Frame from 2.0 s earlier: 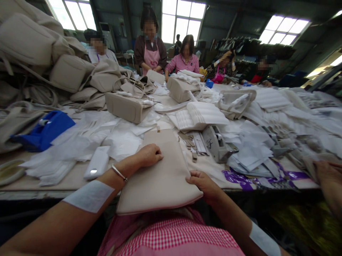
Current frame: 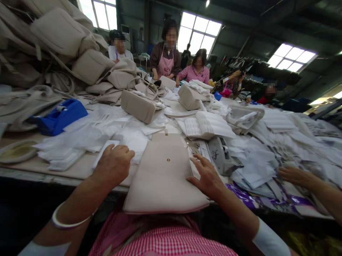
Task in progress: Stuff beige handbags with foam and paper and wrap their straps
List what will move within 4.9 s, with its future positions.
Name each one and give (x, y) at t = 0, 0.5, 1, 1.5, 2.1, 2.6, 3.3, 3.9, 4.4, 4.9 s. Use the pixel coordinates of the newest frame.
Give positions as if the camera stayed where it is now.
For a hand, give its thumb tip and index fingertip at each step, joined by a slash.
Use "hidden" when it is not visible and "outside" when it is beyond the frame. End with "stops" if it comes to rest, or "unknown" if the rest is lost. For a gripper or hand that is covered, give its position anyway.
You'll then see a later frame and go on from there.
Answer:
white wrapping paper sheet: (258, 162) (258, 162) (258, 162) (258, 162) (258, 162) (262, 162) (188, 130) (170, 146) (169, 147) (167, 151)
left hand: (130, 160)/(132, 162) (171, 171)/(170, 155) (171, 170)/(173, 158) (172, 168)/(174, 157) (171, 167)/(173, 156) (172, 167)/(173, 157) (169, 165)/(167, 144) (166, 163)/(167, 162) (162, 164)/(163, 167) (162, 164)/(161, 168)
right hand: (190, 177)/(189, 161) (169, 168)/(171, 153) (168, 146)/(168, 140) (168, 140)/(168, 134) (243, 150)/(252, 149) (271, 154)/(272, 154) (181, 149)/(183, 151) (184, 163)/(180, 165) (182, 164)/(179, 162) (162, 152)/(159, 145)

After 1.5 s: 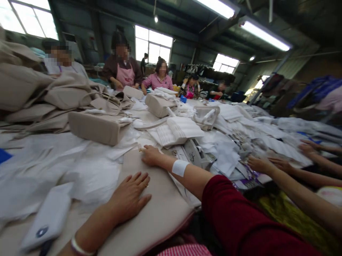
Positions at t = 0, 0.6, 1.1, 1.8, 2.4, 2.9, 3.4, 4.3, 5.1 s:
white wrapping paper sheet: (227, 155) (227, 155) (229, 155) (157, 148) (144, 170) (142, 172) (142, 176) (136, 182) (140, 178)
left hand: (151, 196)/(152, 179) (151, 193)/(151, 178) (151, 194)/(151, 179) (147, 193)/(140, 168) (142, 194)/(143, 191) (138, 196)/(140, 199) (137, 197)/(138, 201) (145, 178)/(146, 184) (154, 186)/(154, 170)
right hand: (143, 159)/(142, 153) (214, 149)/(220, 145) (234, 146)/(234, 145) (156, 171)/(158, 173) (163, 185)/(159, 188) (160, 189)/(157, 187) (135, 181)/(130, 171) (135, 189)/(133, 177) (154, 175)/(159, 167)

